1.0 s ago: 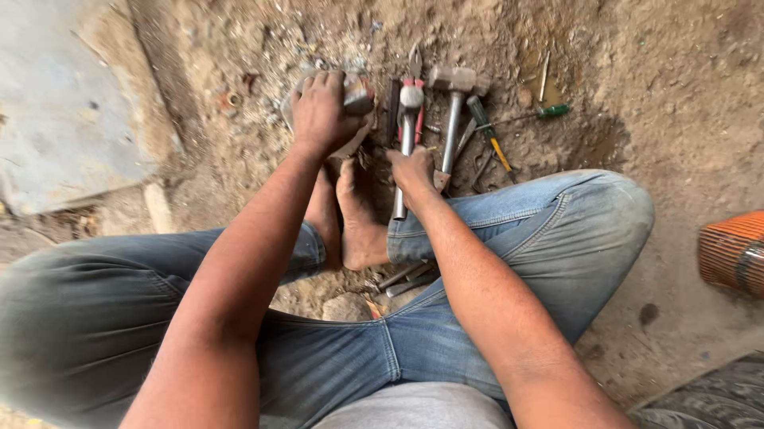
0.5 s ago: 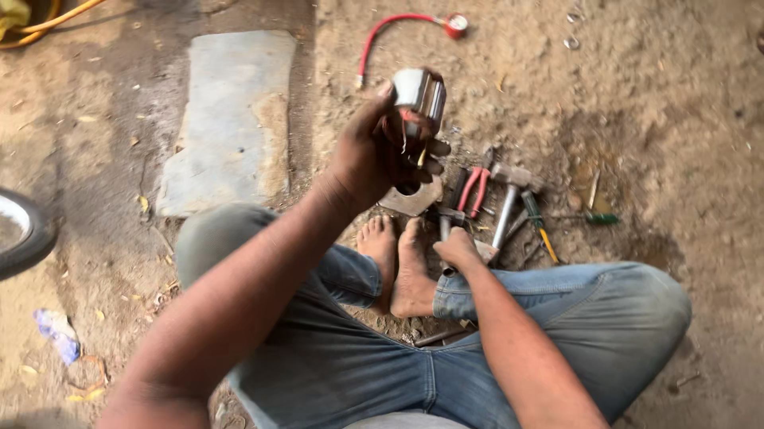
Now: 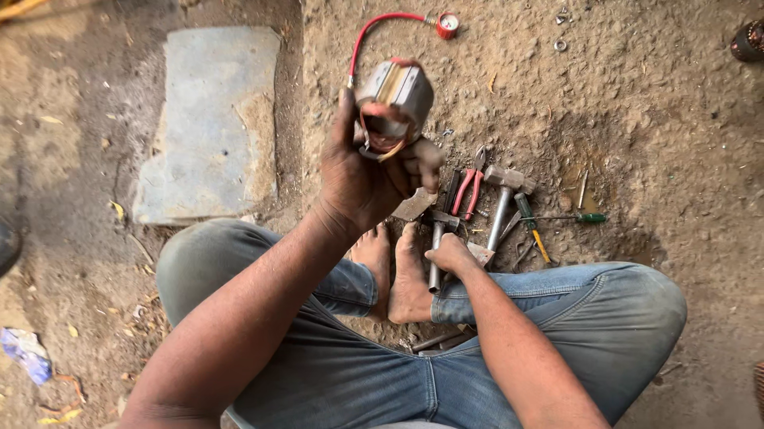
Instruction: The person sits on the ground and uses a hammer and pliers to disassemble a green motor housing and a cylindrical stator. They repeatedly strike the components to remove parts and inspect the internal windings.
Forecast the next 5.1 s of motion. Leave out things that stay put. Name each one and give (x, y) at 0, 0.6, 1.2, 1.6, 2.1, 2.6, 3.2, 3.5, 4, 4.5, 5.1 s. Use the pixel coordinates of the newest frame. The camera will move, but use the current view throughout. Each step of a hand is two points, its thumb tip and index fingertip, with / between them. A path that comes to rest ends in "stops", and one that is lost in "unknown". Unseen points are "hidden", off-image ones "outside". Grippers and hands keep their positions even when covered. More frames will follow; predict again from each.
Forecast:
cylindrical metal stator with copper windings: (393, 105) (394, 102) (395, 108) (388, 110) (396, 126) (405, 145) (379, 127) (361, 115) (402, 111) (377, 87) (378, 115)
red-handled pliers: (473, 180) (473, 180) (473, 180) (473, 180) (473, 180) (473, 180) (473, 180) (477, 178) (476, 184) (539, 138) (410, 202)
small hammer with steel handle: (437, 242) (434, 248) (433, 255) (431, 255) (432, 260) (433, 250) stops
left hand: (340, 96)/(420, 117) (347, 98)/(420, 110) (349, 104)/(419, 102) (337, 103)/(410, 107) (351, 105)/(414, 120) (376, 133)/(418, 125) (334, 106)/(378, 107) (316, 92)/(378, 99) (391, 85)/(416, 104) (340, 70)/(375, 55) (353, 89)/(387, 98)
right hand: (426, 254)/(441, 251) (428, 249)/(439, 252) (429, 240)/(436, 234) (427, 239)/(434, 233) (427, 240)/(433, 234) (444, 226)/(449, 227) (452, 188)/(468, 177) (466, 187)/(490, 188) (466, 186)/(479, 177) (520, 183)/(517, 143) (415, 244)/(403, 210)

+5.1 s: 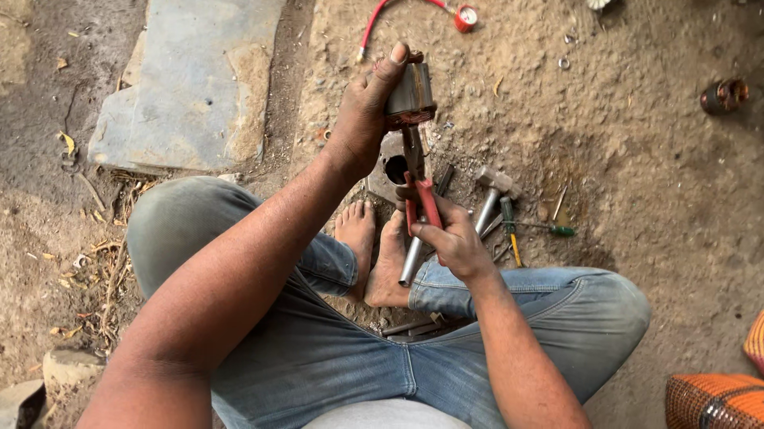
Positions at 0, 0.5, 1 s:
cylindrical metal stator with copper windings: (408, 92) (432, 108) hidden
red-handled pliers: (418, 185) (439, 198) (437, 192)
left hand: (396, 59)/(416, 77) (430, 98)/(449, 71) unknown
right hand: (415, 227)/(406, 192) (427, 249)/(411, 234) (407, 229)/(402, 222)

